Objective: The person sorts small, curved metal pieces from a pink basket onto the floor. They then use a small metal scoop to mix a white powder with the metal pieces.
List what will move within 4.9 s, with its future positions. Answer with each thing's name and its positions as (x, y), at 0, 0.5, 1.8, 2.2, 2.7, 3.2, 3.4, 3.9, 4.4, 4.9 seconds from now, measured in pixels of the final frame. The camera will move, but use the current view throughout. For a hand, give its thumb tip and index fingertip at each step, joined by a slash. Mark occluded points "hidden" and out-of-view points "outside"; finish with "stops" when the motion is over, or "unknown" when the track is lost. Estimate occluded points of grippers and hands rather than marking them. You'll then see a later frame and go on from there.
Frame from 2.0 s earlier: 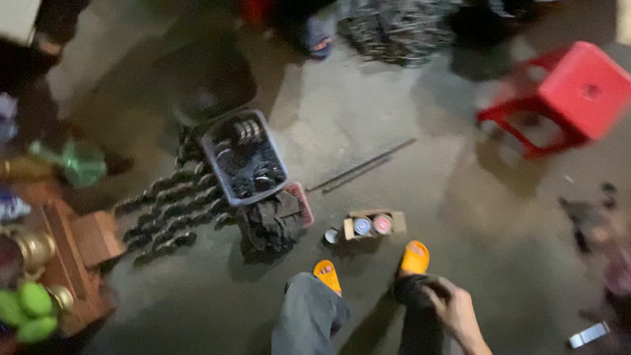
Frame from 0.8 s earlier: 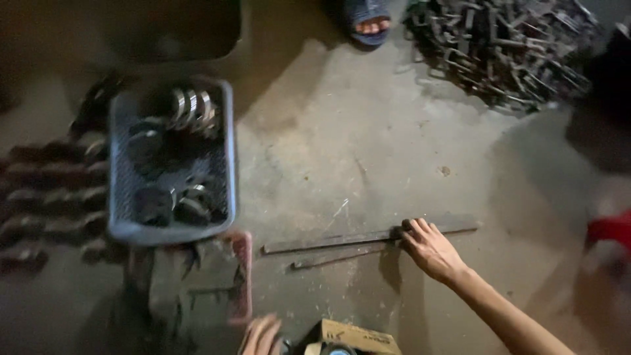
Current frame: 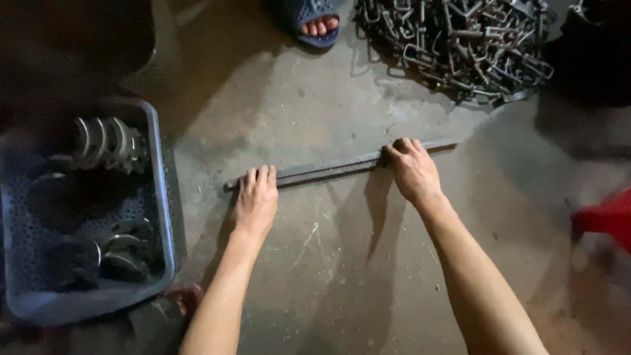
long metal bar: (341, 164) (340, 161) (336, 174) (344, 177) stops
short metal bar: (330, 176) (345, 167) (337, 224) (339, 230) (338, 235) (338, 235) (338, 236) (342, 232) stops
left hand: (269, 184)/(271, 169) (266, 200)/(261, 187) (242, 194)/(244, 187) (285, 242)/(282, 232) (246, 202)/(245, 197) (289, 232)/(284, 215) (289, 248)/(292, 239) outside outside outside
right hand: (397, 160)/(387, 149) (414, 170)/(414, 152) (418, 166)/(414, 159) (405, 230)/(402, 215) (431, 167)/(420, 162) (401, 209)/(396, 188) (409, 239)/(399, 220) outside outside outside

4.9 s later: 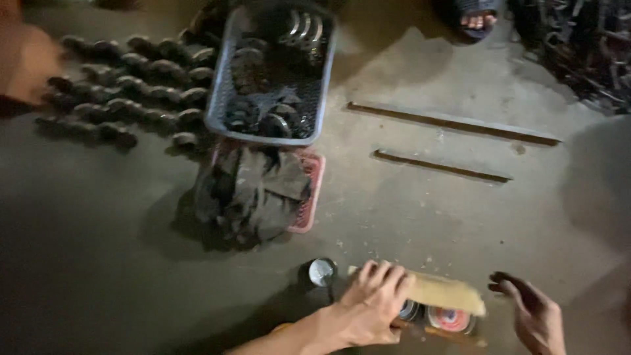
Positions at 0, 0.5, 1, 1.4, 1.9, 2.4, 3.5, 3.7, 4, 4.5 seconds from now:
cardboard box with two epoxy cans: (429, 306) (129, 188) (150, 147) (150, 147) (150, 147) (150, 147) (150, 147) (150, 147) (150, 147) hidden
dark gray cloth: (251, 194) (251, 194) (256, 188) (175, 198) (161, 195) (161, 195) (161, 195) (161, 195) (161, 195) (150, 199)
pink plastic basket: (307, 191) (307, 191) (307, 191) (307, 191) (275, 186) (366, 205) (526, 180) (460, 193) (393, 237) (287, 204)
pile of curved tan brake linings: hidden hidden hidden (274, 183) (267, 185) (379, 194) (300, 270) stops
left hand: (400, 328)/(405, 274) (136, 213)/(115, 219) (249, 198)/(195, 166) (134, 217)/(87, 219) (121, 226)/(66, 197) (356, 251)/(350, 256) (482, 245)/(476, 205) (376, 254)/(373, 191) (168, 226)/(93, 213) (150, 212)/(144, 196)
right hand: (508, 288)/(497, 280) (388, 244)/(382, 228) (328, 194)/(335, 189) (337, 198)/(343, 195) (319, 202)/(322, 200) (423, 259)/(422, 239) (521, 256)/(527, 250) (510, 270)/(502, 251) (464, 251)/(467, 239) (323, 205)/(328, 193)

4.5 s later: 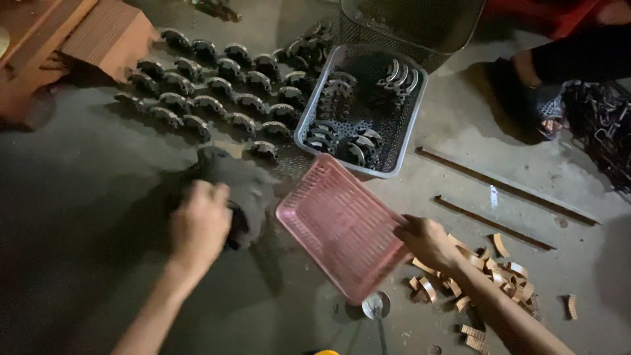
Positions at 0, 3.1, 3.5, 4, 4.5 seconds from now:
dark gray cloth: (225, 195) (491, 227) (307, 245) (209, 169) (183, 160)
pink plastic basket: (345, 227) (252, 181) stops
left hand: (221, 208)/(221, 192) (190, 205)/(175, 163) (328, 301)/(290, 244) (188, 205)/(208, 153) (350, 316)/(372, 275)
right hand: (394, 234)/(394, 223) (527, 251)/(515, 230) (316, 245)/(321, 222) (457, 232)/(452, 215) (472, 352)/(465, 345)

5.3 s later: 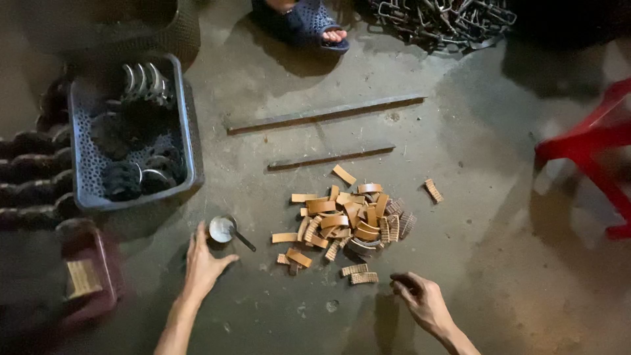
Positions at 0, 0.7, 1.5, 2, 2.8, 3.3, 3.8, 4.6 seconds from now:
blue basket of brake shoes: (133, 134) (119, 128) (118, 130) (144, 138) stops
small metal scoop cup with white paste: (222, 229) (222, 215) stops
left hand: (235, 257)/(200, 223) (169, 208)/(147, 195) (154, 199)/(147, 194) (201, 216)/(187, 192) (332, 217)/(327, 199) (306, 197)/(304, 188) (317, 210)/(316, 199) (361, 229)/(367, 208)
right hand: (395, 286)/(391, 278) (412, 273)/(410, 262) (357, 272)/(353, 261) (375, 223)/(374, 206) (374, 193)/(374, 180) (380, 216)/(387, 200) (372, 205)/(371, 200) (394, 222)/(389, 218)

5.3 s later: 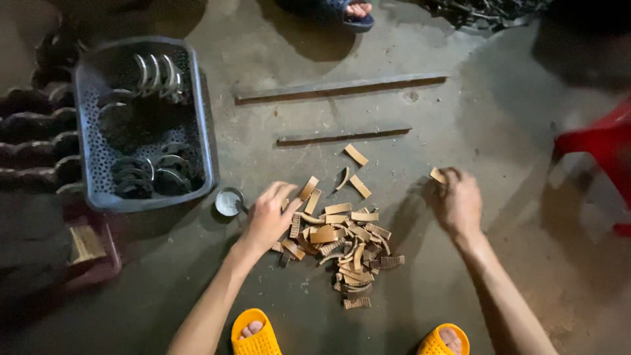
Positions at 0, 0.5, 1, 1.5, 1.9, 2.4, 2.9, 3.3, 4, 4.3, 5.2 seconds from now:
left hand: (301, 204)/(300, 193) (309, 207)/(311, 199) (310, 210)/(311, 196) (322, 243)/(321, 218) (315, 224)/(316, 212) (330, 237)/(330, 231) (335, 255)/(337, 248) (319, 259)/(322, 255) (341, 275)/(346, 264) (333, 259)/(331, 243) (346, 261)/(346, 259)
right hand: (429, 192)/(436, 177) (390, 206)/(386, 193) (361, 174)/(358, 155) (368, 228)/(366, 218) (367, 251)/(349, 230) (391, 274)/(390, 250) (380, 268)/(376, 256) (370, 319)/(367, 307) (365, 283)/(364, 276) (400, 268)/(409, 262) (381, 269)/(390, 263)

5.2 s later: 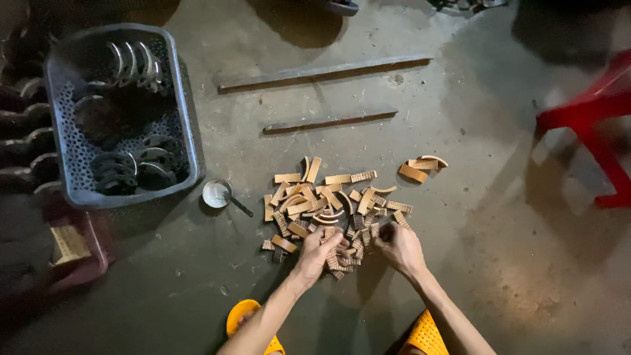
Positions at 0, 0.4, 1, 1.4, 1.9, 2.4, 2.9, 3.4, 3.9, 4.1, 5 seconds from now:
left hand: (340, 232)/(341, 230) (349, 233)/(345, 229) (338, 234)/(345, 233) (302, 230)/(317, 227) (300, 241)/(312, 234) (287, 249)/(288, 235) (293, 244)/(292, 232) (286, 242)/(279, 232) (291, 227)/(283, 223) (296, 233)/(286, 230) (324, 250)/(333, 243)
right hand: (375, 240)/(384, 234) (372, 235)/(375, 232) (362, 246)/(365, 246) (372, 223)/(379, 233) (337, 220)/(340, 208) (316, 228)/(314, 210) (345, 207)/(346, 201) (330, 235)/(322, 224) (356, 216)/(355, 216) (385, 217)/(384, 215) (376, 257)/(382, 248)

